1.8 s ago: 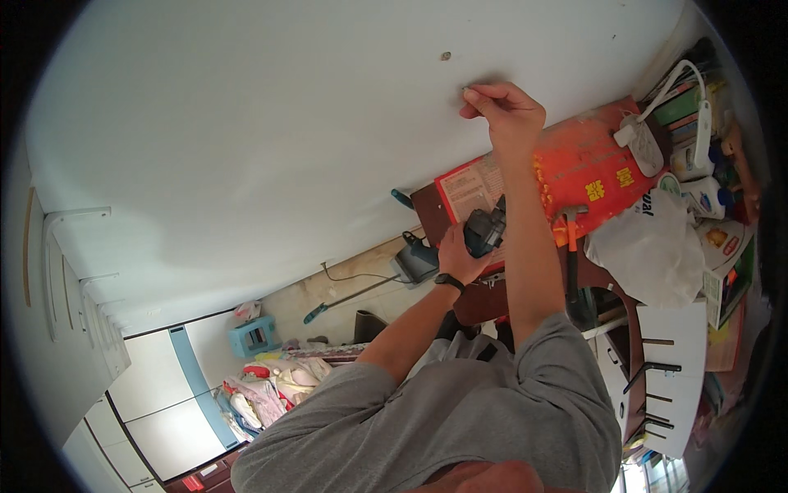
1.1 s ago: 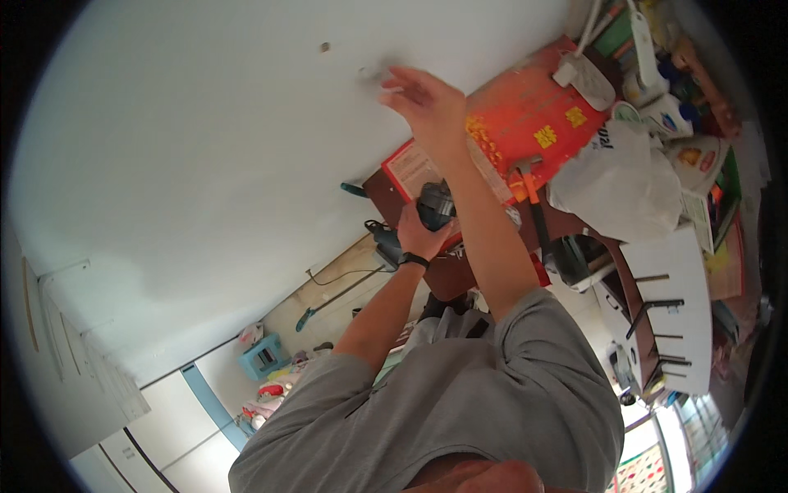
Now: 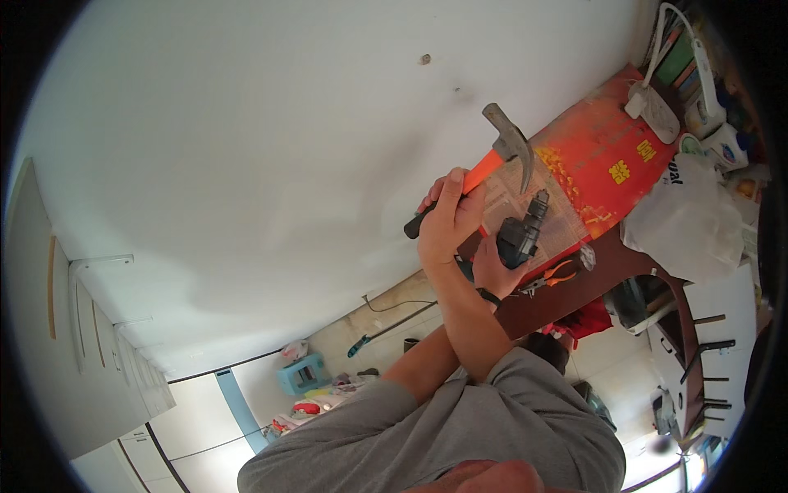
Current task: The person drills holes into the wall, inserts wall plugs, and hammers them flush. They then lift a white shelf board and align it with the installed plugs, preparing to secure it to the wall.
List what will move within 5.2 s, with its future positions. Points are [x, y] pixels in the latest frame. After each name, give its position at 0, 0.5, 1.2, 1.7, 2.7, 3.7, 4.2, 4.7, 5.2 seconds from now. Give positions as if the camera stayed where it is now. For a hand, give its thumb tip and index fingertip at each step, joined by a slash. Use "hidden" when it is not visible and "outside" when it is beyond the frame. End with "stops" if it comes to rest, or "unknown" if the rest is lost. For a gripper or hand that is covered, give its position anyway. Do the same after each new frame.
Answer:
claw hammer with orange and black handle: [480, 171] [458, 159] [469, 159] [459, 155] [474, 170] [493, 181] [604, 243] [601, 230] [601, 230]
right hand: [457, 172]/[449, 179] [436, 162]/[430, 171] [444, 162]/[441, 172] [439, 161]/[438, 170] [445, 164]/[443, 173] [473, 183]/[470, 192] [601, 255]/[607, 242] [578, 271]/[582, 262] [530, 290]/[533, 281]

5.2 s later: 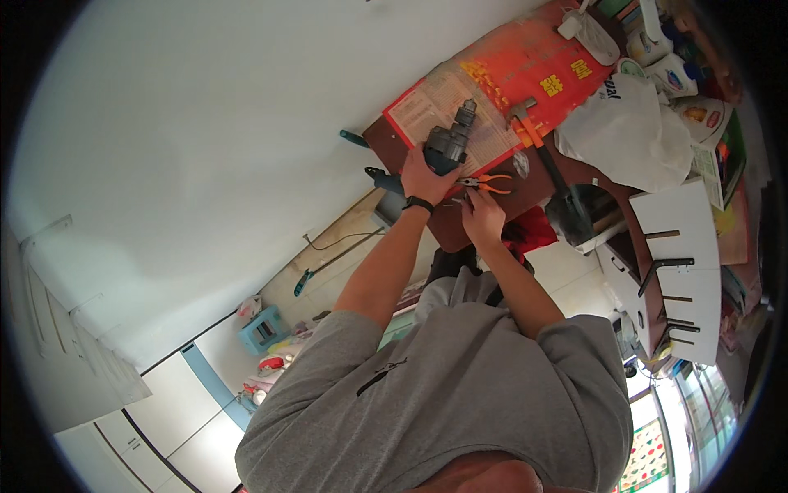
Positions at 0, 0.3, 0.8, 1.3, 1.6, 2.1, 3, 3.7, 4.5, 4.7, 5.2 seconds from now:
dark power drill: [451, 142] [450, 142] [449, 143] [447, 144] [448, 144] [444, 145] [438, 154] stops
small white wall plug: hidden hidden hidden hidden hidden [499, 168] outside outside outside stops
right hand: [466, 202]/[469, 193] [465, 207]/[468, 199] [473, 208]/[472, 200] [475, 207]/[477, 201] [480, 212]/[482, 205] [503, 169]/[499, 164] outside outside outside stops

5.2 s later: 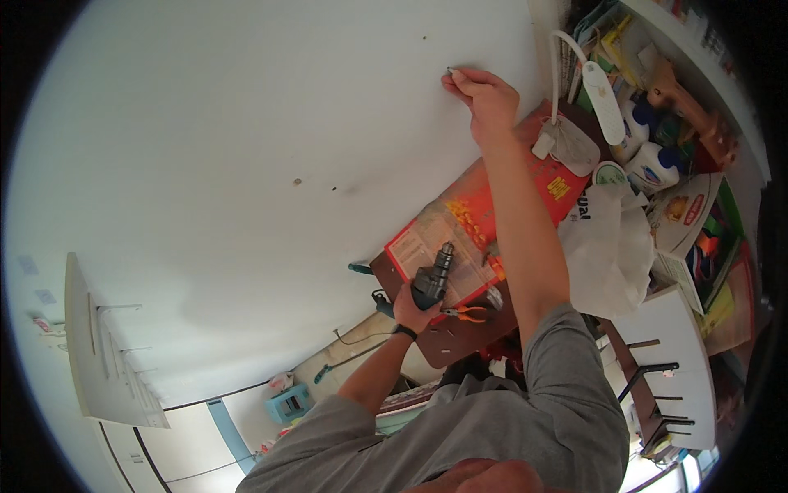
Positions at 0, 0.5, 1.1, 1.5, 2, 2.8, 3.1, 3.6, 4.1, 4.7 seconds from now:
claw hammer with orange and black handle: [496, 265] [496, 265] [496, 265] [503, 275] [475, 153] [453, 138] [454, 138] [458, 138] [447, 129] [450, 127]
right hand: [456, 73]/[457, 71] [479, 86]/[475, 83] [524, 307]/[531, 294] [515, 287]/[524, 273] [478, 147]/[462, 158] [457, 128]/[441, 140] [456, 128]/[441, 141] stops

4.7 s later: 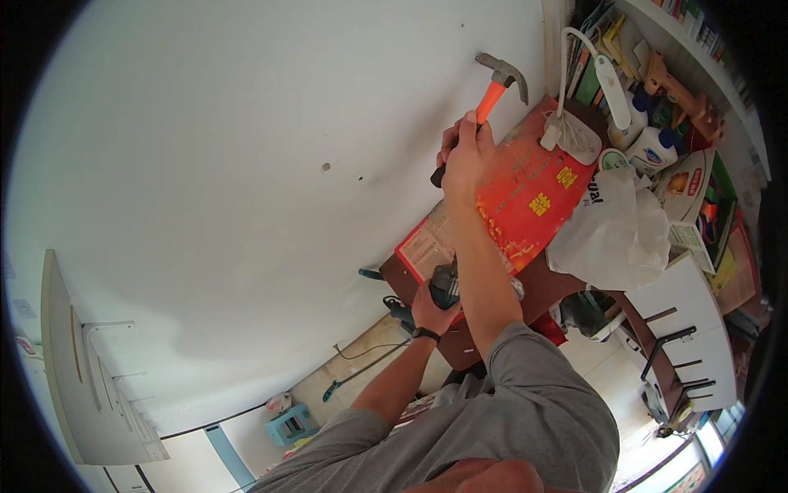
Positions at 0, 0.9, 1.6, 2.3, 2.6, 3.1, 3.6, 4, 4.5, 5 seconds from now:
claw hammer with orange and black handle: [483, 113] [482, 112] [487, 120] [479, 111] [480, 118] [491, 127] [540, 306] [544, 281] stops
right hand: [477, 113]/[465, 129] [477, 115]/[464, 131] [475, 115]/[462, 130] [471, 111]/[460, 128] [474, 116]/[459, 131] [483, 123]/[469, 139] [542, 318]/[553, 311] [548, 294]/[559, 288] [529, 314]/[533, 305] [468, 358]/[468, 354]

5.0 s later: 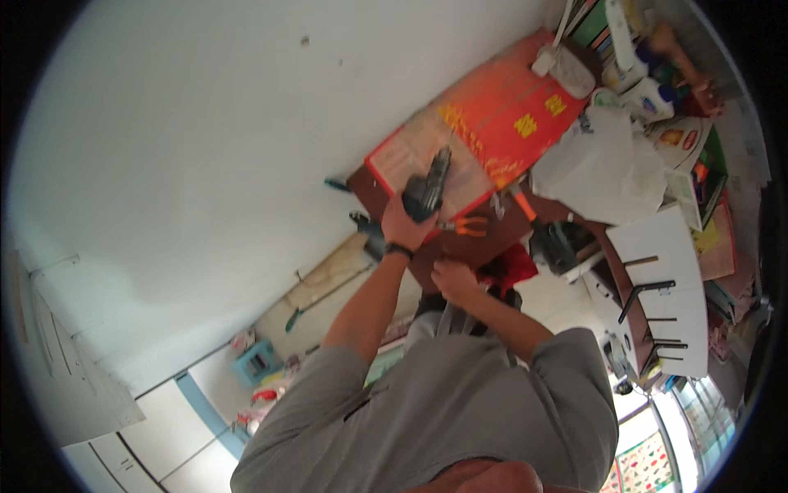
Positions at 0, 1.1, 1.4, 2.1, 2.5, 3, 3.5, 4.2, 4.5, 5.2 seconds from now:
claw hammer with orange and black handle: [528, 211] hidden hidden hidden hidden hidden [526, 209] [550, 162] [508, 8] outside
right hand: [439, 282]/[439, 278] outside outside outside outside [502, 89]/[502, 81] [521, 236]/[534, 216] [543, 157]/[535, 161] outside/[495, 5] outside

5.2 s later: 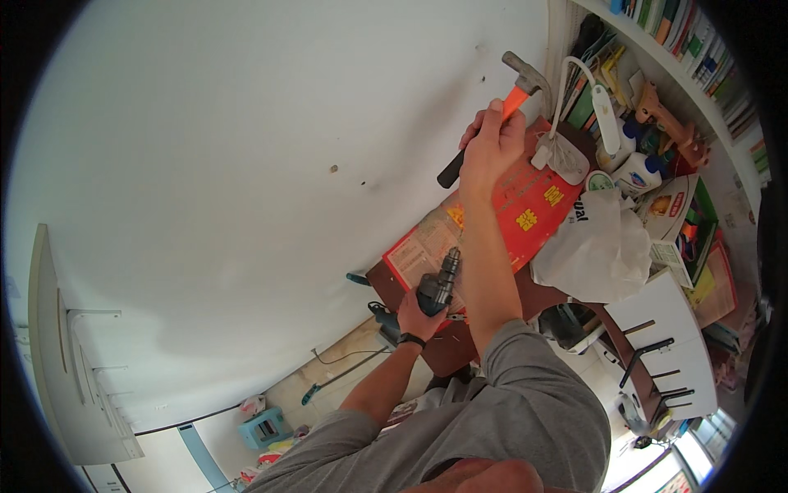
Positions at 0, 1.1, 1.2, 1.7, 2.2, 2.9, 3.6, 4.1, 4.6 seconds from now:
claw hammer with orange and black handle: [500, 116] [501, 113] [487, 105] [493, 110] [492, 109] [482, 104] [522, 350] [531, 296] [523, 281]
right hand: [493, 100]/[485, 111] [491, 96]/[486, 108] [486, 94]/[482, 105] [484, 94]/[478, 105] [479, 94]/[474, 105] [471, 90]/[468, 100] [519, 354]/[523, 349] [526, 300]/[535, 299] [518, 283]/[524, 276]

